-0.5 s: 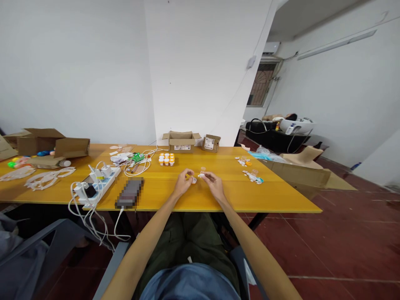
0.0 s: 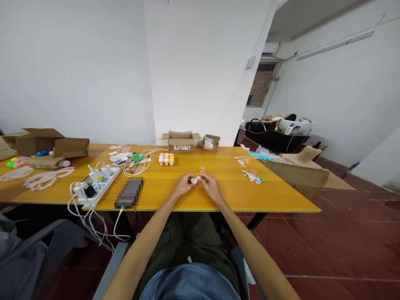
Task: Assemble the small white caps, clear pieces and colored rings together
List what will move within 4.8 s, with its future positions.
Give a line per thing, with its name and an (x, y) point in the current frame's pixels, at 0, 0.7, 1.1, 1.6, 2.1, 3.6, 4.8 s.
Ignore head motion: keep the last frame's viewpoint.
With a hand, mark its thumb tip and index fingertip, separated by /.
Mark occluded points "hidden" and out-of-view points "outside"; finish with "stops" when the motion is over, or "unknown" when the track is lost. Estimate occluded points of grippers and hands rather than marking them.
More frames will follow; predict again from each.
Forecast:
clear plastic cup piece: (202, 169) (202, 169) (202, 169) (202, 169) (202, 169) (202, 171) (194, 177)
right hand: (197, 177)/(194, 178) (196, 179)/(190, 179) (196, 180)/(190, 180) (196, 180)/(190, 180) (196, 180)/(190, 181) (202, 173)/(199, 166) (193, 178)/(189, 174)

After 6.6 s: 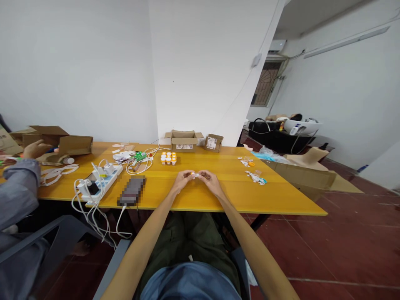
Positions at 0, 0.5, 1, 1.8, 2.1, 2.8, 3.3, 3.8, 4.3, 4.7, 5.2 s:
right hand: (196, 176)/(196, 175) (197, 175)/(196, 177) (195, 177)/(196, 176) (196, 175)/(197, 179) (198, 174)/(197, 176) (197, 175)/(195, 176) (196, 177)/(196, 175) (196, 177)/(197, 177) (197, 175)/(197, 182) (198, 172)/(197, 185) (199, 169)/(199, 186)

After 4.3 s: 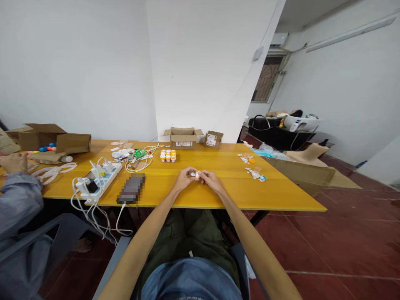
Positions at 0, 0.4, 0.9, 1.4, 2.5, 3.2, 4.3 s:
right hand: (197, 172)/(197, 180) (198, 169)/(197, 182) (198, 166)/(199, 183) (196, 172)/(195, 174) (199, 167)/(199, 183) (197, 168)/(198, 183) (195, 173)/(198, 171)

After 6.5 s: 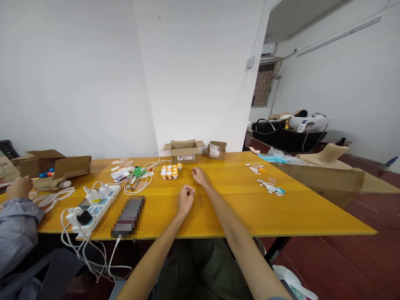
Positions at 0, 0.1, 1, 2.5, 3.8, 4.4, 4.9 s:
right hand: (192, 174)/(187, 171) (192, 175)/(188, 171) (178, 172)/(175, 168) (184, 174)/(182, 169) unknown

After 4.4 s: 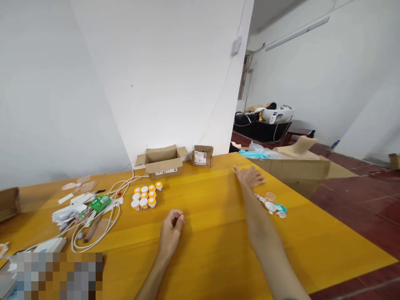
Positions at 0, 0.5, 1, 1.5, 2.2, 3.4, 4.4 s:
clear plastic cup piece: hidden hidden hidden hidden hidden (178, 228) (188, 211)
left hand: (184, 215)/(182, 217) (184, 214)/(182, 219) (183, 211)/(182, 217) (181, 210)/(179, 214) (169, 210)/(169, 212) (174, 222)/(178, 219) (172, 219)/(176, 215)
right hand: (235, 166)/(247, 167) (232, 171)/(233, 170) (218, 177)/(217, 179) (192, 197)/(192, 198) (168, 225)/(169, 221) (175, 218)/(174, 214) (183, 206)/(185, 203)

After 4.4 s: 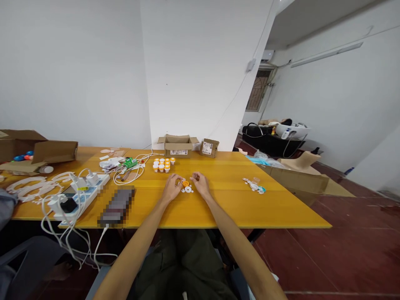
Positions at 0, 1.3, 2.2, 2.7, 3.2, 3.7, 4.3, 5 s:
round white cap: (188, 189) (187, 190) (188, 189) (192, 180) (191, 181) (185, 186) (184, 190) (185, 191)
small white and clear insert: (183, 190) (183, 181) (183, 180) (184, 180) (183, 180) (177, 188) (178, 187) (182, 181)
left hand: (179, 183)/(182, 180) (182, 184)/(183, 185) (182, 185)/(183, 188) (185, 186)/(186, 189) (181, 179)/(182, 183) (176, 177)/(178, 181) (179, 178)/(179, 182) (182, 182)/(184, 184)
right hand: (188, 178)/(190, 176) (188, 186)/(187, 187) (187, 191)/(188, 193) (192, 181)/(193, 184) (191, 183)/(191, 185) (185, 188)/(186, 190) (184, 192)/(186, 195) (193, 185)/(190, 186)

